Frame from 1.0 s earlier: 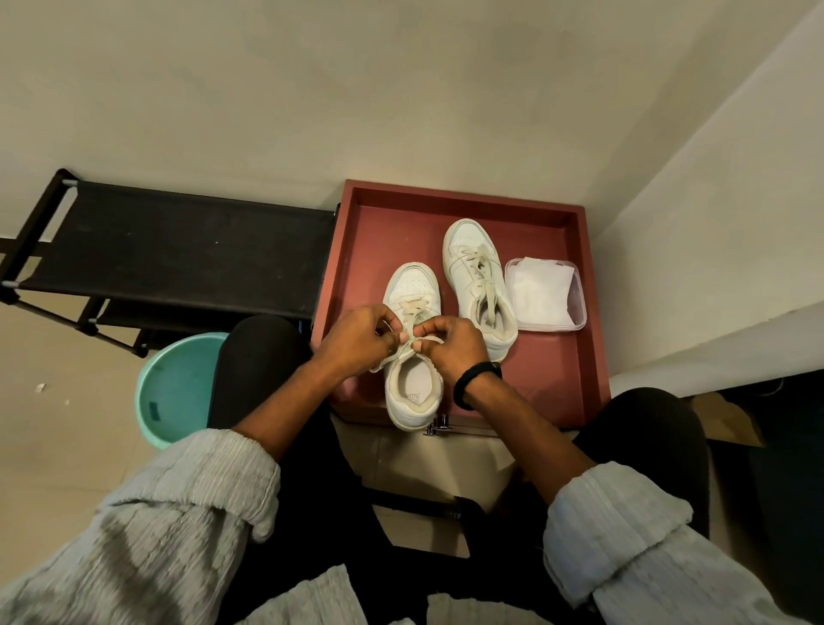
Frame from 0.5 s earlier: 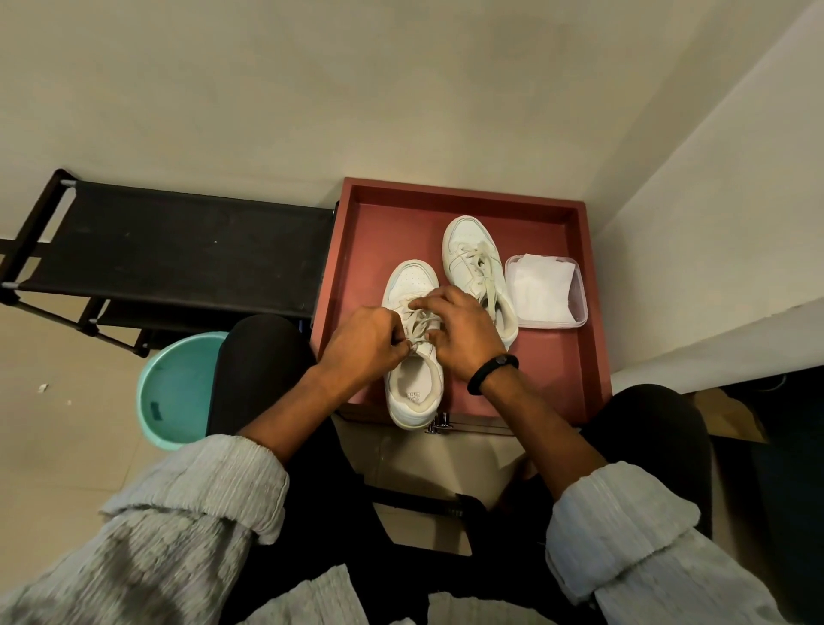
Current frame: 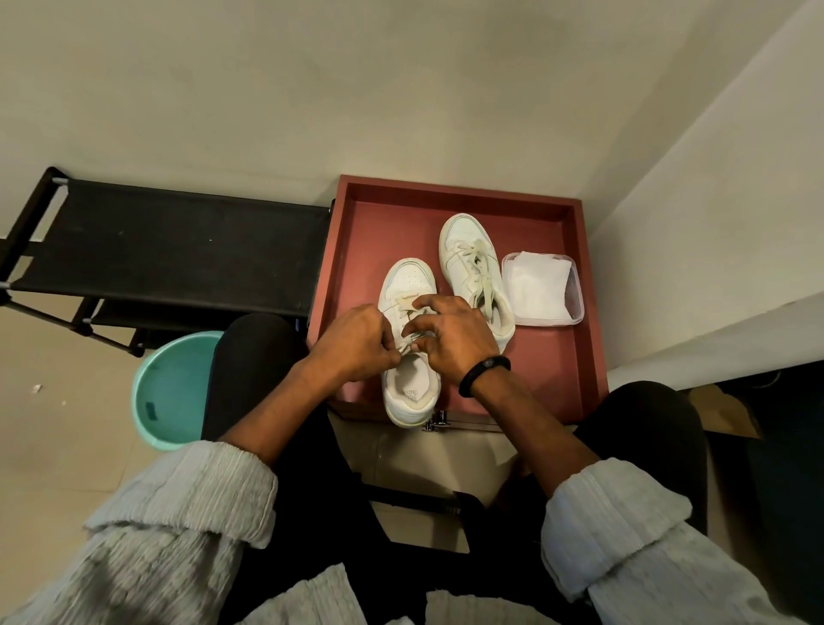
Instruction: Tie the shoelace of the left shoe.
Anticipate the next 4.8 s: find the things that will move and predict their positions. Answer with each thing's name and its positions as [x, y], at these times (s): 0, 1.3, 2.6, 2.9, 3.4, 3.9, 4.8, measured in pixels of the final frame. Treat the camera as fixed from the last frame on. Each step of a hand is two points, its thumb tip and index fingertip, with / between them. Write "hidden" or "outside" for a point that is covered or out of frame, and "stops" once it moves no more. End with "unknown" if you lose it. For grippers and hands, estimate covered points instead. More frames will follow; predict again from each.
white left sneaker: [409, 343] [410, 343] [410, 342] [410, 342] [410, 341] [409, 329] [404, 295]
white right sneaker: [475, 280] [475, 280] [475, 280] [475, 280] [475, 280] [474, 288] [461, 301]
left hand: [397, 354]/[391, 351] [381, 365]/[371, 344] [409, 346]/[408, 344] [405, 348]/[410, 351] [414, 364]/[390, 323] [397, 343]/[382, 332] [401, 324]/[380, 280]
right hand: [414, 343]/[404, 332] [420, 344]/[407, 324] [425, 329]/[415, 328] [439, 319]/[423, 307] [429, 350]/[434, 352] [486, 309]/[501, 276] [478, 321]/[484, 317]

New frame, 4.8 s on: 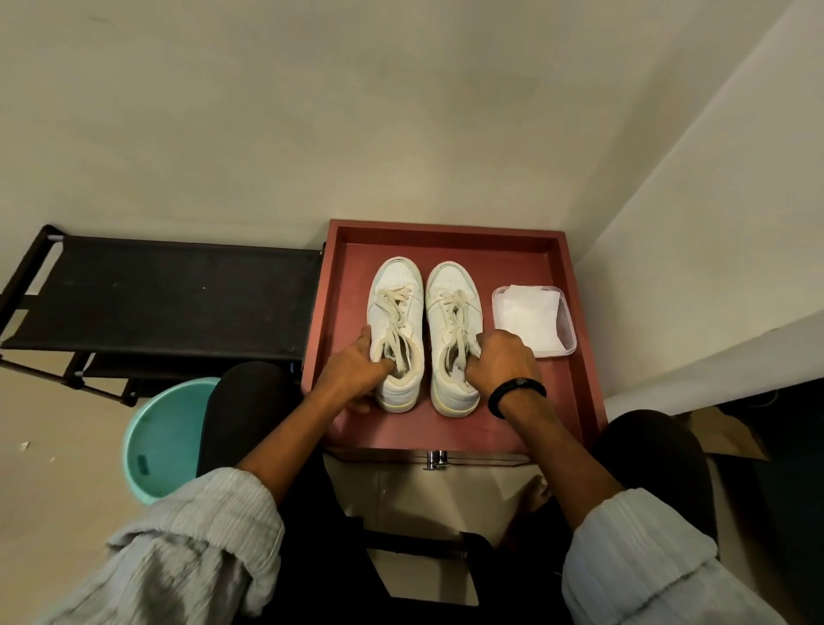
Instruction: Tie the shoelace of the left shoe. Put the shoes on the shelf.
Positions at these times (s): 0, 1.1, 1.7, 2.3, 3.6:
white left sneaker: [397, 335] [395, 323] [377, 279] [190, 234] [136, 286]
white right sneaker: [453, 339] [451, 326] [442, 282] [257, 228] [186, 289]
left hand: [395, 365]/[372, 321] [383, 366]/[377, 315] [369, 307]/[363, 269] [150, 246]/[171, 226] [98, 290]/[121, 279]
right hand: [472, 358]/[478, 353] [462, 359]/[473, 316] [444, 311]/[457, 271] [272, 239]/[280, 213] [195, 309]/[195, 280]

